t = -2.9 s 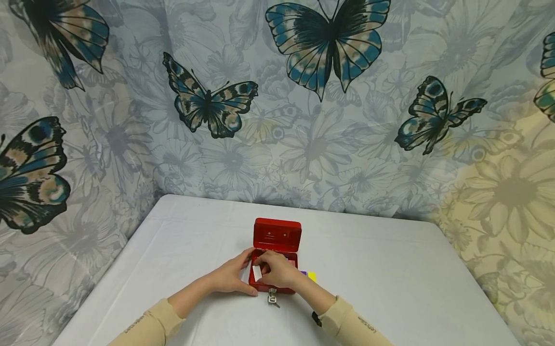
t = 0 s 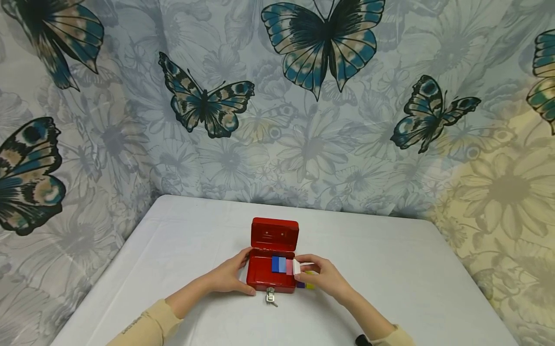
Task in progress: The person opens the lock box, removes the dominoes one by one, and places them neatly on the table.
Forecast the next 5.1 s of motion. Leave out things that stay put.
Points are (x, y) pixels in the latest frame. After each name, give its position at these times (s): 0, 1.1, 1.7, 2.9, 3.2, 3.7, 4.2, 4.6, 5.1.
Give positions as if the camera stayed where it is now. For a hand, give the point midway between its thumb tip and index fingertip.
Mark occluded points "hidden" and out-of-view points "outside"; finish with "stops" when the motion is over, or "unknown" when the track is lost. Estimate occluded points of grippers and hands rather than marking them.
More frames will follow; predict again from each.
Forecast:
white domino: (297, 267) (317, 273) (319, 278) stops
right hand: (303, 267) (322, 276) (325, 280) (325, 281) (325, 281) (325, 281) (326, 275) (326, 269) (321, 260)

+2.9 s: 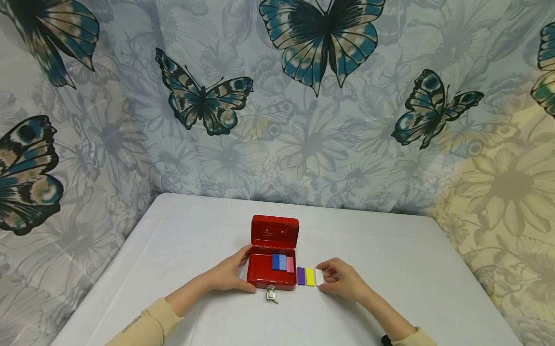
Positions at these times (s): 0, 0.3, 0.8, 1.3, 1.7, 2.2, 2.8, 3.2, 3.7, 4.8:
right hand: (326, 279) (325, 279) (325, 278) (327, 272) (326, 267) (321, 258) (307, 254) (297, 253) (288, 257) (279, 265)

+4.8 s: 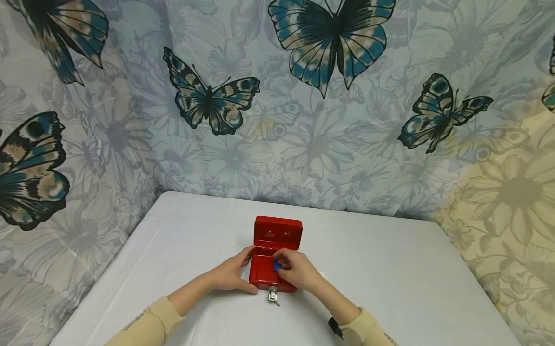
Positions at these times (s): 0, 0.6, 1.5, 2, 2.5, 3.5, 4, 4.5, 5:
dark blue domino: (277, 265) (276, 267) (275, 266) (271, 269) (271, 269) (263, 273) stops
right hand: (282, 266) (280, 269) (283, 267) (278, 269) (279, 269) (270, 273) (267, 275) stops

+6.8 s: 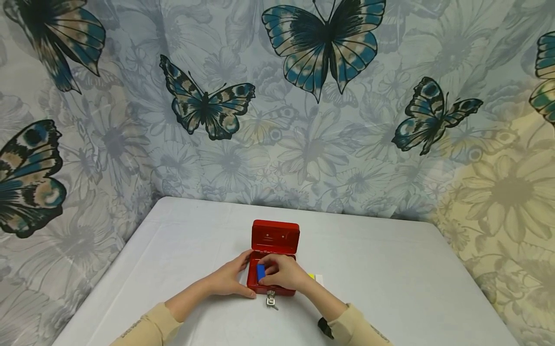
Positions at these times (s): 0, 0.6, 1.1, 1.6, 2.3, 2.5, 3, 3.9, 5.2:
dark blue domino: (261, 272) (268, 271) (277, 269) (288, 269) (306, 274) (311, 275) (324, 279) (329, 282) (329, 283)
right hand: (266, 274) (273, 273) (283, 270) (293, 269) (311, 274) (317, 277) (330, 281) (336, 284) (337, 285)

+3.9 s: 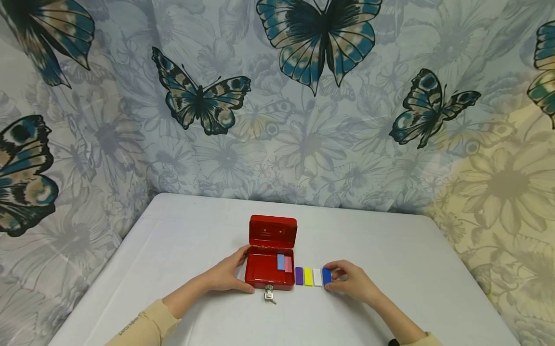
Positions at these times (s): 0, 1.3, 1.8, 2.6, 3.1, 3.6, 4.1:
right hand: (333, 278) (335, 279) (335, 279) (335, 279) (338, 275) (338, 268) (332, 263)

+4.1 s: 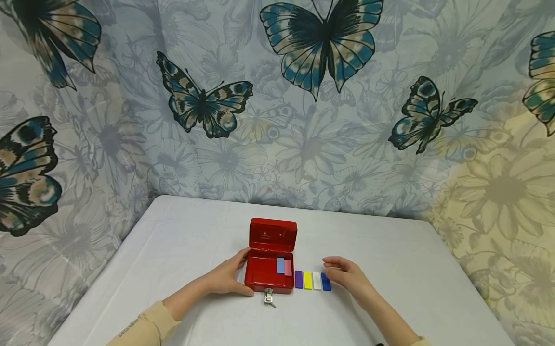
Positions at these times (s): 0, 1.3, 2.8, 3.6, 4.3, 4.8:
light blue domino: (280, 265) (280, 265) (280, 266) (272, 270) stops
right hand: (332, 266) (299, 261) (281, 268) (274, 272) (281, 268) (278, 269)

